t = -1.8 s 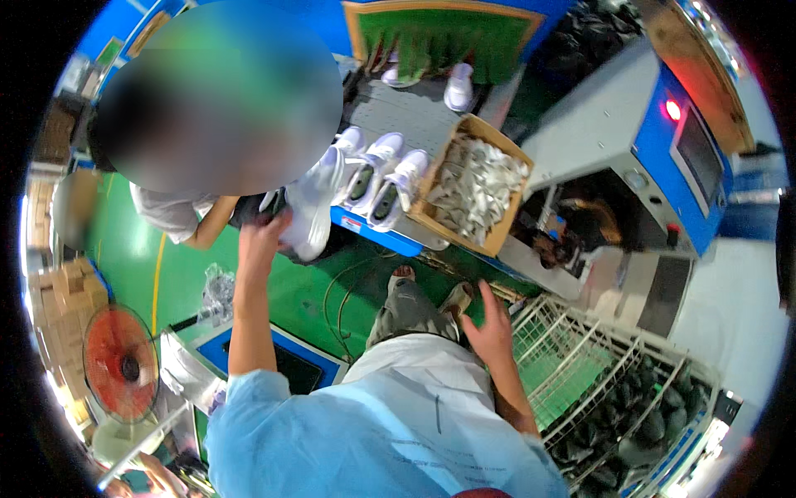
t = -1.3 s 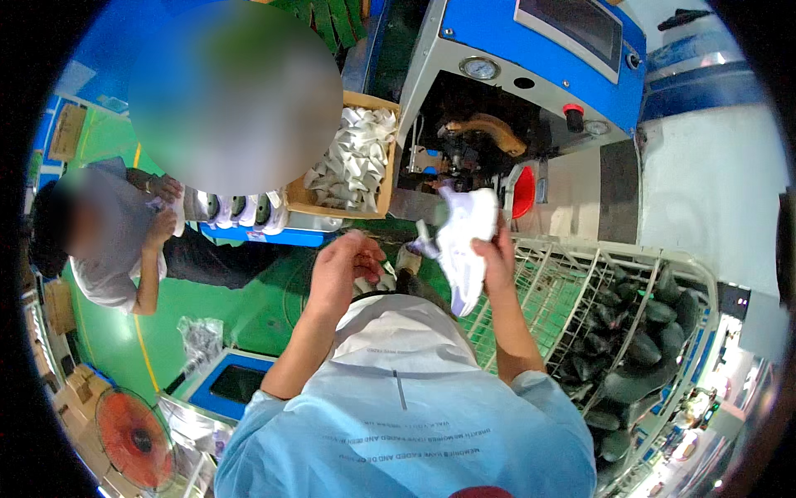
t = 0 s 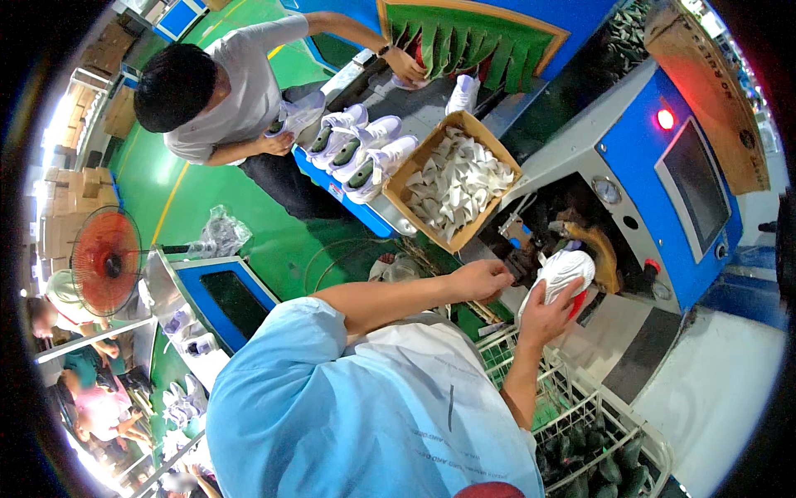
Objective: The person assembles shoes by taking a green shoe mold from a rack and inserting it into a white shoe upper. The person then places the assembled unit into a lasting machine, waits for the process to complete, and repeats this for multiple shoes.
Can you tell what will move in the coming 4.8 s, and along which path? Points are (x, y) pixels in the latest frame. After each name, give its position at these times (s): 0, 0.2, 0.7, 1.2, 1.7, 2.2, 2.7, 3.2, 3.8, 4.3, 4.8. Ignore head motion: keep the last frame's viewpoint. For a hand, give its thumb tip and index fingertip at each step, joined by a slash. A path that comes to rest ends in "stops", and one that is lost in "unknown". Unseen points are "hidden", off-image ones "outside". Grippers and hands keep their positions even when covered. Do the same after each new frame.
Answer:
white and lilac sneaker: (560, 281) (534, 328) (444, 301) (420, 328) (358, 265) (300, 180) (269, 236) (407, 301) (424, 296) (445, 283) (443, 328)
white and lilac sneaker: (338, 133) (338, 133) (338, 133) (338, 133) (338, 130) (338, 126) (318, 179) (512, 323) (549, 281) (560, 271) (494, 340)
dark green shoe last: hidden (552, 269) (531, 294) outside hidden hidden hidden hidden hidden hidden hidden
dark green shoe last: (322, 138) (322, 138) hidden hidden hidden (329, 141) (353, 156) hidden hidden hidden (538, 278)
left hand: (510, 282)/(501, 287) (520, 283)/(520, 306) (444, 282)/(440, 285) (422, 310)/(425, 304) (354, 242)/(359, 230) (331, 162)/(318, 149) (296, 193)/(297, 202) (429, 267)/(424, 270) (444, 268)/(443, 264) (483, 248)/(475, 254) (507, 291)/(496, 325)
right hand: (546, 285)/(583, 279) (516, 340)/(555, 327) (522, 320)/(532, 308) outside/(399, 494) outside (483, 380)/(490, 375) (386, 265)/(401, 234) (513, 328)/(549, 313) (550, 271)/(586, 256) (558, 266)/(590, 256) (498, 350)/(528, 330)

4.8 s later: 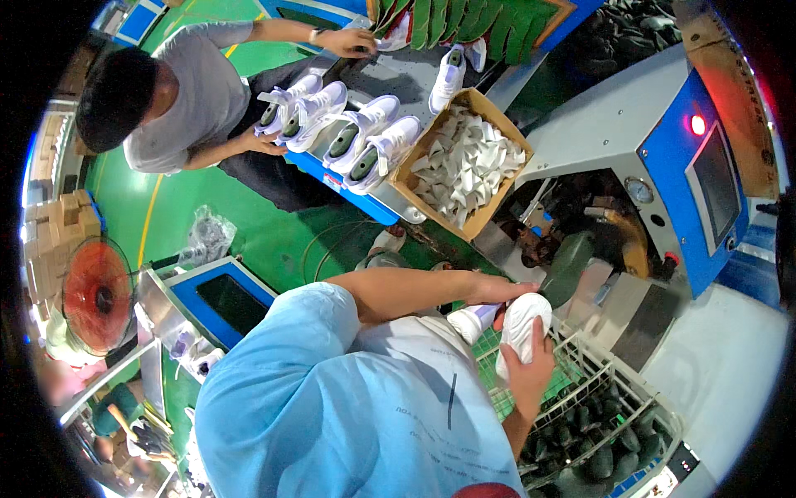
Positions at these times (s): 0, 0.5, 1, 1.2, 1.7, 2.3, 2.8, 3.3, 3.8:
white and lilac sneaker: (473, 321) (422, 265) (436, 269) (447, 285) (341, 267) (188, 399) hidden hidden hidden
white and lilac sneaker: (524, 330) (460, 291) (458, 309) (465, 331) (375, 307) (191, 397) hidden hidden hidden
white and lilac sneaker: (289, 100) (289, 100) (289, 100) (289, 100) (289, 100) (289, 100) (289, 100) (321, 97) (365, 204)
dark green shoe last: (566, 268) (547, 314) (401, 494) (384, 494) hidden hidden hidden hidden hidden
dark green shoe last: (269, 115) (269, 115) (269, 115) (269, 115) (269, 115) (269, 115) (269, 115) (305, 113) hidden
left hand: (536, 282)/(523, 313) (434, 235)/(432, 245) (448, 265)/(439, 250) (457, 284)/(447, 272) (361, 309)/(354, 289) (207, 401)/(207, 406) (249, 286)/(249, 280) (318, 125)/(304, 113) (340, 185)/(345, 198)
right hand: (527, 339)/(555, 318) (529, 335)/(543, 323) (380, 497)/(389, 496) outside/(387, 497) (503, 432)/(507, 425) (475, 265)/(481, 248) (457, 302)/(465, 283) (457, 342)/(470, 332) (411, 272)/(419, 235)

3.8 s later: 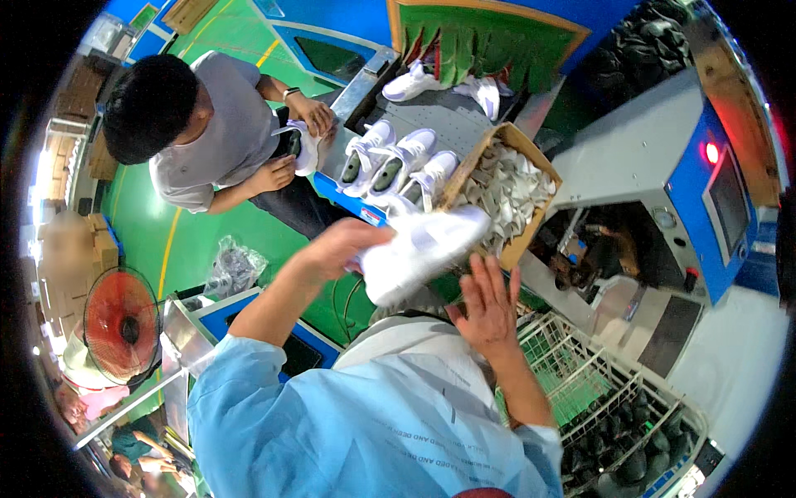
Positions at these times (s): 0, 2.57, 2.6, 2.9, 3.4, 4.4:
white and lilac sneaker: (420, 253) (493, 326) (493, 330) (500, 353) (453, 321) (331, 211)
dark green shoe last: hidden (565, 397) (553, 414) outside hidden hidden
left hand: (389, 232)/(394, 244) (473, 293)/(485, 282) (474, 297)/(487, 286) (496, 329)/(497, 320) (451, 281)/(450, 275) (351, 180)/(338, 178)
right hand: (459, 307)/(467, 275) (543, 402)/(549, 390) (532, 420)/(537, 408) outside outside (492, 354)/(500, 341)

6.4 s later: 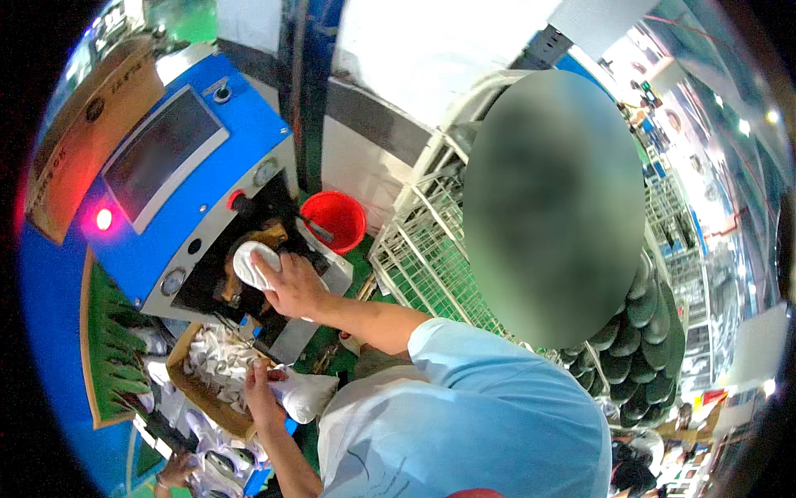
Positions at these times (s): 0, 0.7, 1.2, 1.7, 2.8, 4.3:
white and lilac sneaker: (305, 395) (312, 409) (320, 407) (328, 415) outside hidden
white and lilac sneaker: (259, 265) (319, 385) (344, 396) (339, 404) outside hidden
dark green shoe last: hidden (275, 302) (562, 369) hidden hidden hidden
left hand: (256, 363)/(266, 366) (279, 392)/(292, 384) (293, 389)/(308, 390) (321, 413)/(321, 409) outside (236, 494)/outside
right hand: (272, 294)/(256, 256) (276, 318)/(276, 293) (570, 385)/(559, 376) (574, 341)/(563, 340) (325, 309)/(324, 301) (351, 381)/(341, 367)

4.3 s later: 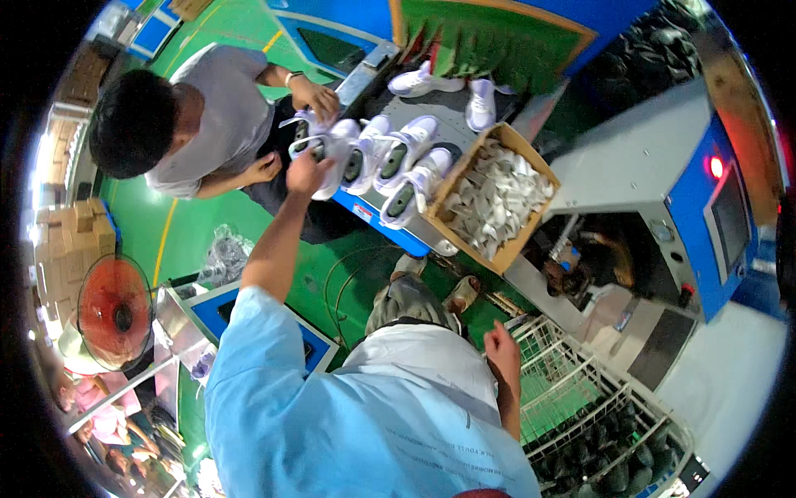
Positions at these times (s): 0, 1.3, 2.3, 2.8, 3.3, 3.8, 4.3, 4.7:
white and lilac sneaker: (328, 157) (614, 298) (579, 348) (613, 324) (604, 285) (594, 313) (531, 335) (526, 325)
dark green shoe last: (316, 152) hidden (566, 321) (605, 292) (611, 284) (617, 276) (586, 281) (543, 364)
left hand: (332, 164)/(318, 155) (510, 292)/(506, 301) (523, 346)/(531, 342) (521, 305)/(517, 299) (510, 300)/(505, 296) (554, 301)/(544, 302) (503, 307)/(502, 306) (484, 285)/(485, 284)
right hand: (487, 337)/(495, 324) (604, 291)/(639, 278) (565, 353)/(554, 333) (603, 324)/(628, 309) (593, 279)/(629, 268) (570, 320)/(613, 318) (573, 285)/(582, 278) (521, 378)/(535, 373)

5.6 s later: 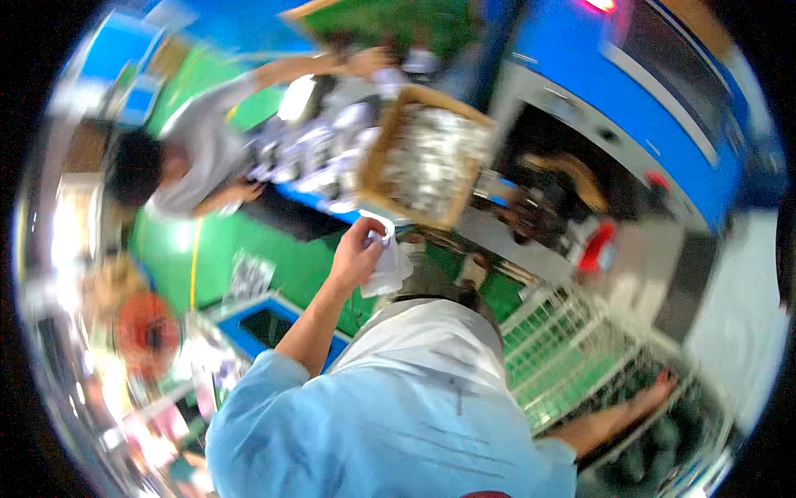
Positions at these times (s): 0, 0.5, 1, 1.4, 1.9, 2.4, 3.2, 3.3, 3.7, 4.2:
white and lilac sneaker: (386, 259) (309, 213) (264, 277) (396, 301) (434, 303) (479, 273) (472, 277) (472, 286) (444, 288) (404, 270)
white and lilac sneaker: hidden (313, 156) (290, 243) (457, 288) (538, 298) (555, 235) (559, 232) (552, 258) (487, 305) (436, 276)
dark green shoe last: hidden (303, 167) (277, 220) (439, 242) (533, 250) (549, 230) (571, 202) (573, 199) (543, 231) (627, 407)
left hand: (373, 242)/(373, 230) (316, 182)/(308, 180) (273, 223)/(302, 243) (430, 294)/(447, 257) (485, 305)/(474, 304) (511, 240)/(506, 251) (515, 214)/(514, 238) (517, 220)/(519, 250) (478, 258)/(475, 272) (419, 251)/(418, 255)
right hand: (672, 382)/(674, 374) (513, 282)/(522, 269) (342, 247)/(321, 221) (479, 268)/(465, 252) (562, 284)/(549, 258) (547, 224)/(587, 193) (555, 236)/(591, 217) (541, 269)/(577, 247) (533, 249)/(538, 242) (615, 393)/(625, 411)

